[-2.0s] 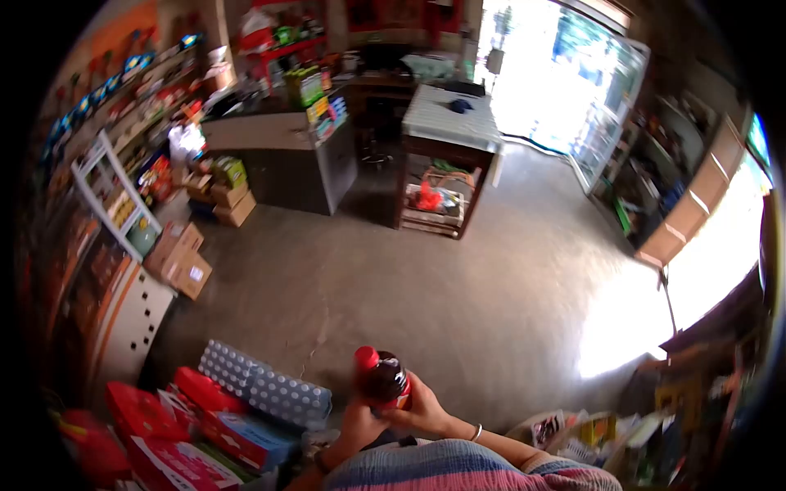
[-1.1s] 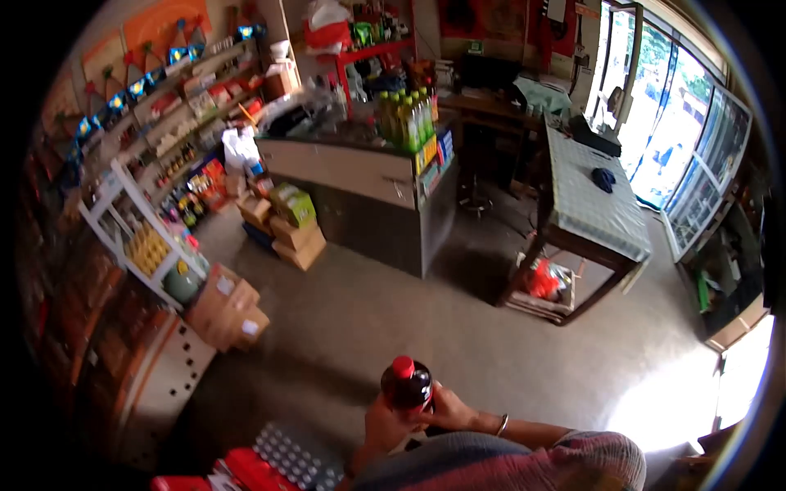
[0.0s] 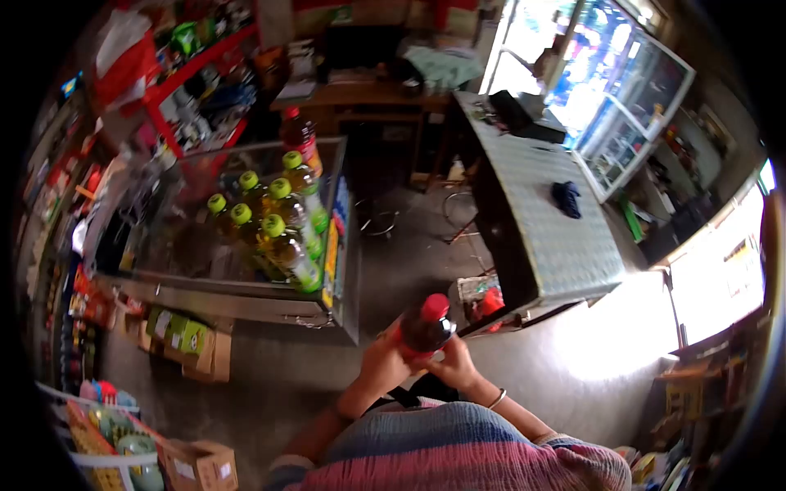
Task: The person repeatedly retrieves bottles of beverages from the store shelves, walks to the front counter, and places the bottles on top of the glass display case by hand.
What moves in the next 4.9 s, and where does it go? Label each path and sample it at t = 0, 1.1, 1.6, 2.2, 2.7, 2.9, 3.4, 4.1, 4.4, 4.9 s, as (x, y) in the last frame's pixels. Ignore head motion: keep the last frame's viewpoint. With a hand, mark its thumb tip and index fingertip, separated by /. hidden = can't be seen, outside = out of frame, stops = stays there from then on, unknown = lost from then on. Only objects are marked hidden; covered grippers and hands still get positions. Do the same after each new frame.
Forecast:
red-capped iced tea bottle: (425, 331) (324, 125) (296, 130) (300, 127) (300, 127) (300, 127) (300, 127) hidden hidden hidden
red-capped iced tea bottle: (301, 141) (301, 141) (282, 138) (279, 141) (279, 141) (279, 141) (279, 141) hidden hidden hidden
left hand: (428, 361)/(409, 316) (345, 171)/(313, 175) (300, 160)/(277, 165) (323, 163)/(298, 156) (406, 208)/(381, 190) (455, 256)/(441, 228) (528, 439)/(542, 420) outside outside outside
right hand: (414, 364)/(424, 330) (327, 135)/(326, 119) (301, 141)/(303, 122) (338, 164)/(345, 140) (407, 293)/(412, 280) (450, 342)/(454, 331) (518, 464)/(523, 456) outside outside outside

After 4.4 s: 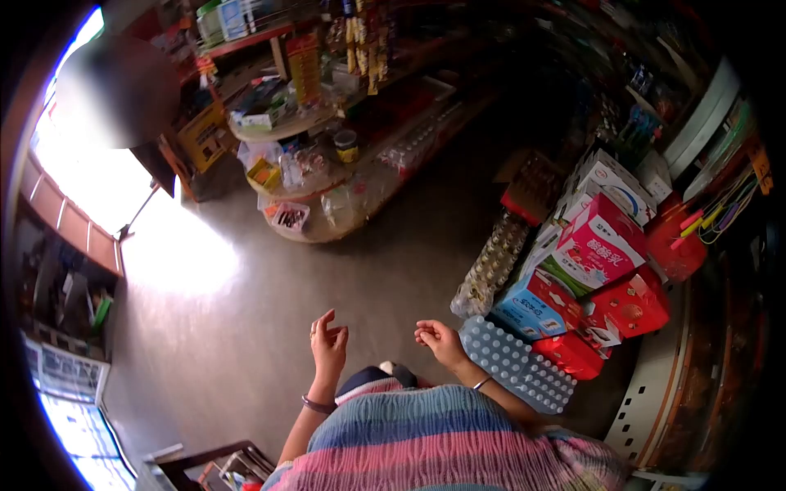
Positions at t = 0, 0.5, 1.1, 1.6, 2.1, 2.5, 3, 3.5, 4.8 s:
left hand: (344, 329)/(333, 311) (412, 222)/(409, 209) (477, 132)/(477, 127) (506, 78)/(508, 78) (538, 72)/(541, 68) (551, 70)/(553, 69) (562, 59)/(562, 59) (576, 61)/(577, 62) (595, 87)/(596, 89)
right hand: (421, 333)/(417, 325) (455, 255)/(452, 252) (490, 128)/(487, 128) (501, 87)/(500, 88) (539, 69)/(533, 69) (540, 75)/(538, 75) (557, 63)/(554, 66) (574, 60)/(572, 62) (600, 87)/(601, 88)

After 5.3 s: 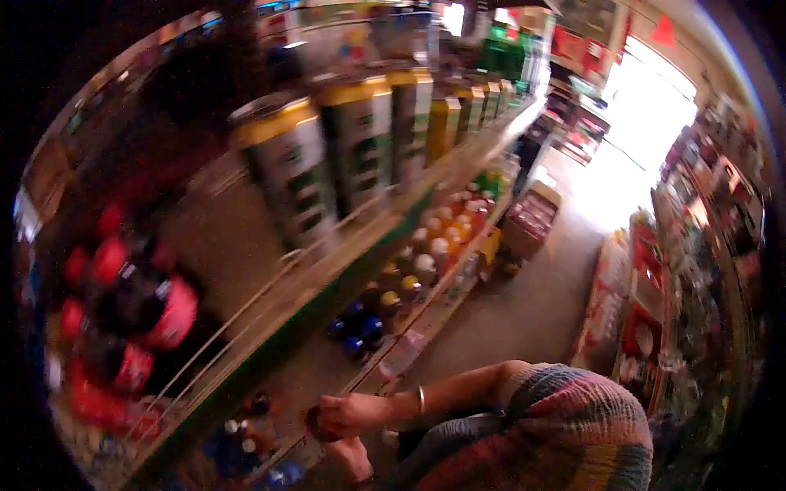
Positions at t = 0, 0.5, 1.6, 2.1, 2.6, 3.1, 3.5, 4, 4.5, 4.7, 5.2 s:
red-capped dark drink bottle: (324, 421) (562, 305) (625, 196) (625, 172) (619, 146) (615, 129) (607, 123) (591, 106) (583, 95) (581, 92) (572, 89)
left hand: (322, 433)/(323, 417) (529, 313)/(531, 308) (626, 203)/(623, 205) (625, 178)/(625, 183) (618, 149)/(620, 153) (615, 136)/(616, 139) (607, 129)/(608, 133) (590, 111)/(591, 115) (583, 100)/(583, 103) (582, 98)/(582, 101) (569, 89)/(571, 91)
right hand: (337, 430)/(329, 425) (563, 319)/(564, 303) (629, 194)/(634, 186) (631, 169)/(631, 164) (622, 143)/(624, 142) (622, 129)/(622, 126) (613, 123)/(612, 120) (597, 105)/(597, 103) (589, 96)/(588, 94) (586, 94)/(586, 91) (574, 87)/(575, 85)

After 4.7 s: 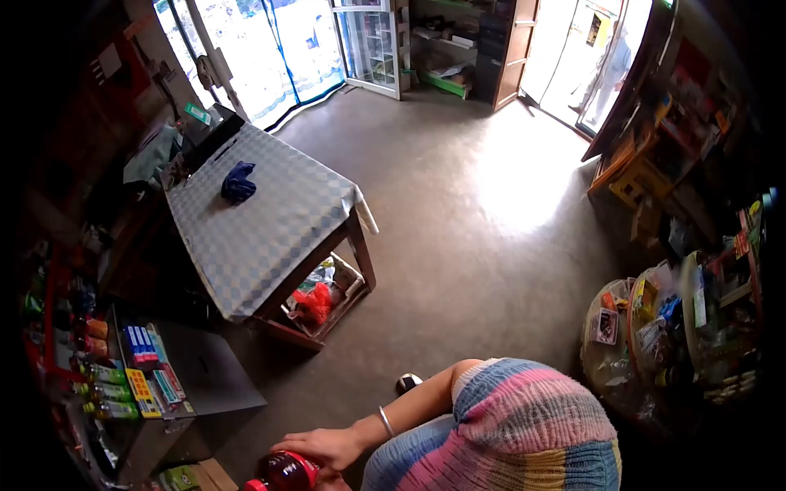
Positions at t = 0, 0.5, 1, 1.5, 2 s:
red-capped dark drink bottle: (286, 474) (194, 408) (126, 360) (92, 340) (95, 341)
left hand: (292, 441)/(296, 424) (203, 421)/(208, 408) (136, 377)/(135, 373) (94, 340)/(96, 348) (117, 341)/(113, 349)
right hand: (323, 483)/(273, 448) (199, 421)/(174, 387) (133, 373)/(120, 350) (102, 350)/(94, 333) (108, 346)/(101, 337)

